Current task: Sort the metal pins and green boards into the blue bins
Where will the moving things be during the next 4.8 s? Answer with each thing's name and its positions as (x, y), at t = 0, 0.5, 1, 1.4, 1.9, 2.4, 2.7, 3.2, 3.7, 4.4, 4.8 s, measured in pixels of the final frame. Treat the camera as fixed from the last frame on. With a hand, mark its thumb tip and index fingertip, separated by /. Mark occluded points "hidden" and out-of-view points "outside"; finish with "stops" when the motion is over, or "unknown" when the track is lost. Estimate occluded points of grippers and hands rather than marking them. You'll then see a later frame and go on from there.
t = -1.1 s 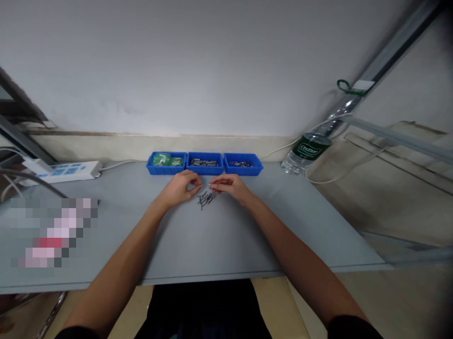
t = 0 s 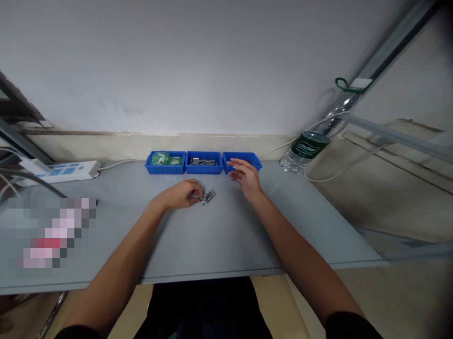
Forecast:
left hand: (197, 199)/(201, 200) (201, 196)/(201, 197) (204, 187)/(200, 188) (195, 193)/(197, 184) (187, 188)/(192, 188) (206, 185)/(203, 182) (205, 185)/(203, 182) (198, 193)/(199, 195) (200, 192)/(198, 195) (200, 187)/(199, 188) (206, 189)/(201, 190)
right hand: (234, 166)/(232, 160) (233, 167)/(230, 162) (209, 189)/(206, 184) (213, 180)/(211, 177) (228, 168)/(226, 166) (210, 186)/(207, 181) (210, 185)/(207, 182) (232, 169)/(231, 158) (231, 170)/(230, 160) (217, 178)/(215, 172) (208, 187)/(207, 184)

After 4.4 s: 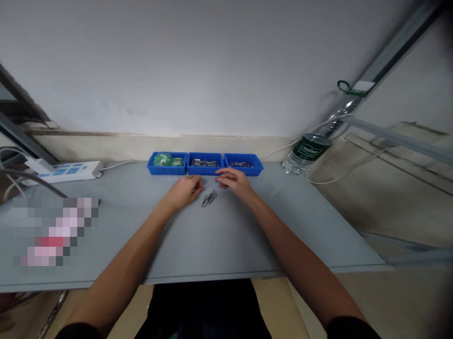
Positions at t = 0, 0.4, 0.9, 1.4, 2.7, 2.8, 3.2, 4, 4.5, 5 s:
thin metal pins: (210, 199) (210, 199) (210, 199) (210, 199) (210, 199) (210, 199) (210, 199) (211, 196) (209, 194) (203, 191)
left hand: (201, 189)/(201, 189) (207, 190)/(202, 191) (199, 199)/(199, 200) (201, 195)/(199, 197) (202, 194)/(201, 196) (202, 193)/(200, 196) (204, 190)/(200, 193) (213, 198)/(213, 192) (206, 196)/(215, 196) (197, 193)/(207, 190)
right hand: (218, 179)/(216, 174) (210, 188)/(208, 185) (233, 164)/(231, 161) (222, 172)/(219, 172) (233, 167)/(234, 159) (235, 168)/(235, 158) (218, 178)/(216, 175) (226, 169)/(224, 167) (229, 166)/(228, 164) (228, 167)/(227, 165)

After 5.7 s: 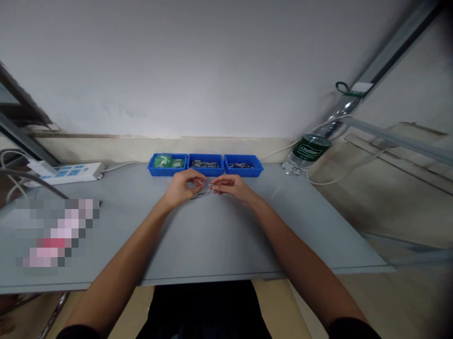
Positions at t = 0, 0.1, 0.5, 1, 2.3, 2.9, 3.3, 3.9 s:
left hand: (203, 186)/(206, 181) (203, 187)/(207, 181) (198, 200)/(196, 194) (191, 198)/(194, 201) (185, 194)/(193, 188) (193, 188)/(200, 185) (203, 186)/(204, 181) (201, 194)/(200, 194)
right hand: (213, 187)/(210, 184) (212, 188)/(210, 185) (218, 177)/(217, 177) (232, 167)/(231, 164) (230, 168)/(228, 164) (222, 174)/(220, 172) (210, 188)/(207, 184) (229, 170)/(227, 165)

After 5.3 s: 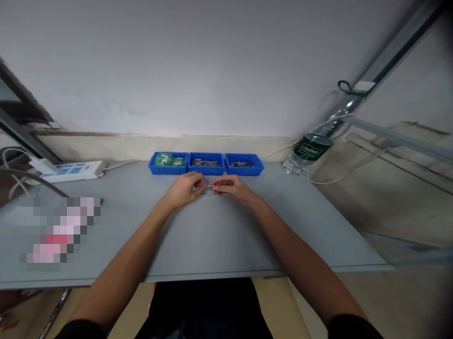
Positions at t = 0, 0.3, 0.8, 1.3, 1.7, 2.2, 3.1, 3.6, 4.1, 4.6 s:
thin metal pins: (208, 187) (209, 193) (206, 193) (210, 185) (210, 184) (217, 175) (237, 165) (240, 164) stops
left hand: (204, 187)/(201, 188) (204, 191)/(203, 189) (201, 192)/(201, 195) (204, 187)/(204, 188) (204, 184)/(204, 185) (199, 184)/(198, 185) (193, 190)/(201, 187) (197, 189)/(205, 184) (199, 193)/(208, 190) (196, 187)/(201, 189)
right hand: (213, 188)/(209, 185) (219, 178)/(216, 177) (234, 169)/(231, 162) (217, 181)/(214, 177) (215, 186)/(210, 181) (220, 176)/(217, 175) (237, 170)/(233, 164) (208, 196)/(214, 203) (209, 197)/(214, 203) (208, 200)/(211, 205)

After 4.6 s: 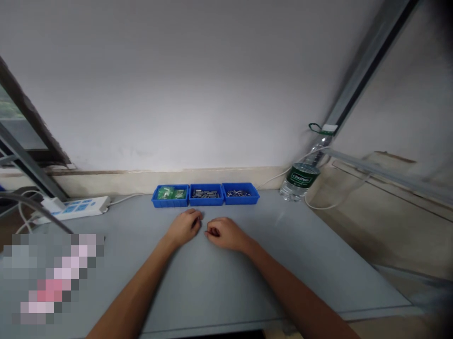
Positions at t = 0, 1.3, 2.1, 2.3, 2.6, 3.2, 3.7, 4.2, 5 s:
blue plastic bin: (207, 195) (206, 202) (207, 203) (207, 205) (208, 197) (207, 194) (199, 194) stops
blue plastic bin: (241, 194) (241, 194) (241, 194) (241, 194) (241, 194) (242, 193) (236, 188) (206, 202) (179, 201)
thin metal pins: (239, 194) (239, 194) (239, 194) (239, 194) (239, 194) (238, 194) (236, 189) (218, 194) (184, 204)
thick metal dowel pins: (205, 194) (207, 203) (219, 226) (210, 230) stops
left hand: (198, 220)/(203, 221) (215, 219)/(211, 214) (217, 218)/(211, 218) (212, 214)/(212, 212) (207, 214)/(215, 204) (204, 204)/(214, 198) (196, 203)/(199, 204) (198, 215)/(200, 209) (191, 210)/(185, 210)
right hand: (210, 234)/(213, 239) (220, 208)/(224, 209) (222, 211)/(224, 215) (223, 213)/(224, 216) (225, 205)/(228, 211) (241, 203)/(243, 194) (236, 197)/(247, 200) (207, 212)/(217, 215) (204, 225)/(203, 224)

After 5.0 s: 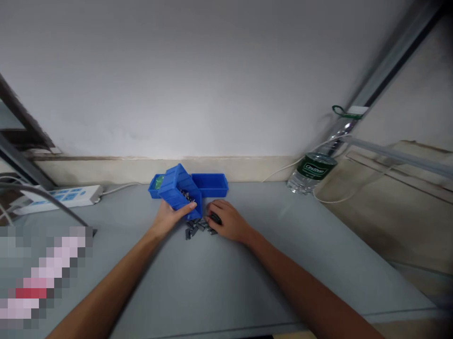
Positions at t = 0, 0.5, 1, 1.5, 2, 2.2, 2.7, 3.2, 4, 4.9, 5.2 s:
blue plastic bin: (158, 186) (158, 186) (158, 186) (158, 186) (158, 186) (158, 186) (163, 188) (144, 173) (215, 193) (160, 180) (152, 170)
blue plastic bin: (180, 191) (194, 191) (200, 188) (224, 181) (247, 185) stops
thin metal pins: (186, 195) (196, 203) (207, 212) (207, 212) (207, 212) (207, 212) hidden hidden hidden hidden hidden
small green circuit boards: (159, 183) (159, 183) (159, 183) (159, 183) (159, 183) (159, 183) (163, 184) (150, 167) hidden (199, 209) (199, 209)
left hand: (194, 201)/(186, 202) (208, 209)/(197, 191) (209, 205)/(188, 173) (210, 210)/(204, 180) (198, 210)/(196, 193) (199, 211)/(197, 194) (168, 206)/(168, 211) (181, 192)/(181, 187) (217, 214)/(207, 176) (163, 177)/(150, 167) (158, 180)/(165, 176)
right hand: (207, 218)/(206, 217) (214, 216)/(211, 214) (222, 208)/(217, 204) (237, 186)/(235, 189) (237, 195)/(235, 189) (236, 196)/(232, 187) (179, 195)/(178, 191) (169, 179)/(170, 180) (222, 212)/(216, 204) (194, 197)/(191, 189) (172, 181)/(172, 182)

